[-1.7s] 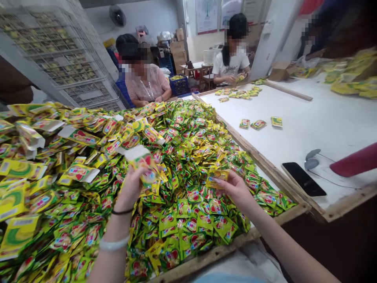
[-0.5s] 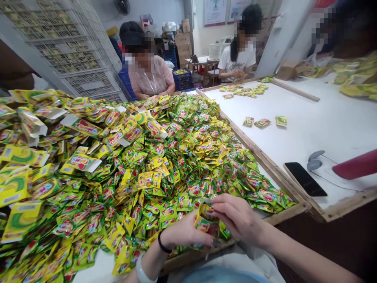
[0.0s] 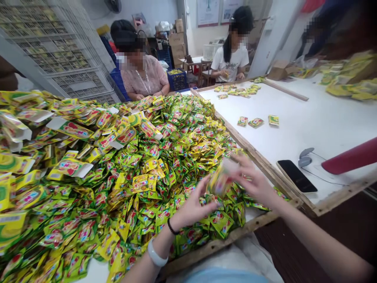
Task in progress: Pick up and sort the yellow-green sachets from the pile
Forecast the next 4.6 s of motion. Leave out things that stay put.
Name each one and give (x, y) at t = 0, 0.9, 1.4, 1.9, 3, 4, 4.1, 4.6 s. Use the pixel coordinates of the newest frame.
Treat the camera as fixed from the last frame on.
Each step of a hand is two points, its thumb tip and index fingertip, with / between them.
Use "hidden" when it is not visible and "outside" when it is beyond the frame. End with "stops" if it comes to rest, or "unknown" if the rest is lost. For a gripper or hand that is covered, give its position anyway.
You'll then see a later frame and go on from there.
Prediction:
small yellow-green carton: (223, 178) (256, 122) stops
small yellow-green carton: (150, 130) (150, 130) (150, 130) (150, 130) (182, 171) (236, 126) (237, 125) (243, 121)
bunch of yellow-green sachets: hidden (189, 170) (195, 178) (195, 161) (191, 157) hidden hidden hidden
left hand: (216, 203)/(213, 179) (188, 169)/(185, 171) (182, 171)/(191, 174) (196, 161)/(195, 159) (199, 182)/(195, 178) (168, 166)/(156, 152) (160, 164)/(147, 153) (159, 168)/(162, 175)
right hand: (235, 174)/(232, 175) (213, 173)/(211, 166) (196, 168)/(196, 173) (199, 159)/(201, 154) (195, 162)/(190, 159) (238, 138)/(239, 137) (232, 140)/(233, 135) (213, 149)/(210, 151)

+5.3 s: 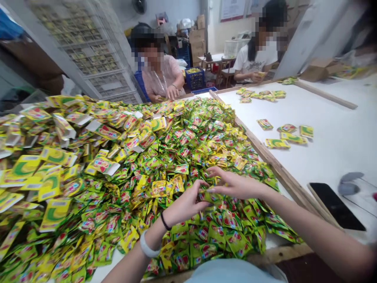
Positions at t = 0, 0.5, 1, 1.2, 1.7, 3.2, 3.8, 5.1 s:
small yellow-green carton: (144, 141) (139, 138) (200, 176) (199, 178) (209, 194) (271, 133) stops
small yellow-green carton: hidden hidden (135, 145) (135, 145) (135, 145) (135, 145) (135, 145) (189, 177)
bunch of yellow-green sachets: (206, 193) (229, 187) (218, 188) (217, 193) (217, 187) hidden hidden hidden
bunch of yellow-green sachets: hidden hidden hidden hidden hidden (176, 182) (205, 187) (212, 186)
left hand: (212, 205)/(211, 189) (152, 140)/(144, 137) (193, 188)/(185, 158) (200, 181)/(197, 161) (228, 206)/(225, 200) (179, 189)/(182, 181) (193, 178)/(204, 188) (188, 190)/(197, 173)
right hand: (214, 193)/(206, 180) (227, 189)/(224, 190) (216, 187)/(211, 185) (220, 190)/(216, 189) (222, 190)/(215, 185) (232, 172)/(234, 171) (222, 179)/(213, 176) (215, 188)/(211, 184)

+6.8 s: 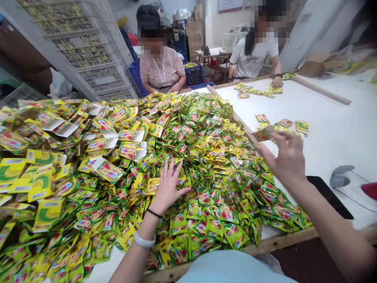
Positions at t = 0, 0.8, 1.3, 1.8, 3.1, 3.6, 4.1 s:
small yellow-green carton: (265, 133) (255, 122) stops
bunch of yellow-green sachets: hidden (176, 167) (176, 169) (203, 190) hidden hidden (216, 177)
left hand: (192, 187)/(184, 162) (179, 175)/(180, 162) (179, 174)/(181, 166) (202, 195)/(195, 199) unknown
right hand: (257, 150)/(264, 136) (214, 193)/(210, 192) (217, 198)/(212, 195) (205, 195)/(202, 178) unknown

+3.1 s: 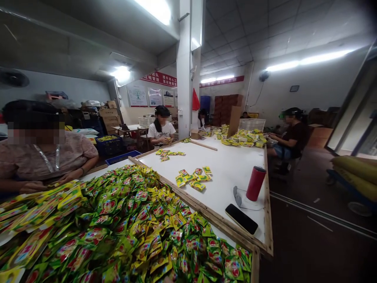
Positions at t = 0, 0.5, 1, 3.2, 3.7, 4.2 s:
bunch of yellow-green sachets: hidden hidden outside hidden hidden (193, 263)

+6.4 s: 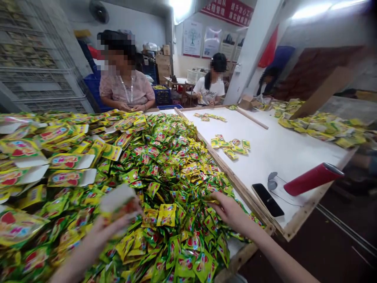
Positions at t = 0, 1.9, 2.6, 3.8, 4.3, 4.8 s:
small yellow-green carton: (118, 204) (239, 143) stops
small yellow-green carton: (18, 228) (18, 228) (18, 228) (25, 259) (69, 224) (111, 191)
bunch of yellow-green sachets: hidden hidden hidden hidden (182, 200) (209, 201)
left hand: (129, 211)/(124, 203) (154, 209)/(150, 198) (70, 256)/(45, 253) (1, 278)/outside unknown
right hand: (212, 203)/(210, 201) (210, 179)/(211, 171) (182, 176)/(185, 165) (203, 180)/(203, 173) (188, 201)/(194, 206) (214, 199)/(218, 208)

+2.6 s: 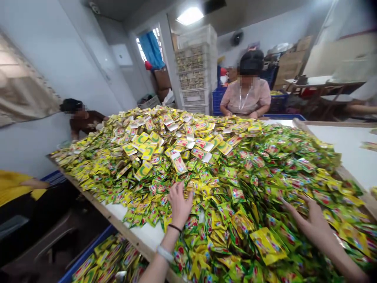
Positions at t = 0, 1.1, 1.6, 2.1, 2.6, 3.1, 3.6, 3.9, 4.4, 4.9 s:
small yellow-green carton: (178, 163) (178, 179) (196, 177) (225, 173) (257, 210) (257, 210) (257, 210) (258, 214) (272, 235) (293, 279)
bunch of yellow-green sachets: hidden hidden (286, 232) (352, 282) (307, 277) (285, 270) (295, 272) (310, 254) (317, 272) (311, 279)
left hand: (193, 194)/(186, 183) (174, 181)/(166, 179) unknown
right hand: (289, 205)/(298, 195) (342, 240)/(342, 229) (298, 241)/(306, 257) outside (329, 282)/outside (293, 263)/(293, 269) (299, 280)/(290, 272) (309, 261)/(302, 250) outside/(311, 268) outside

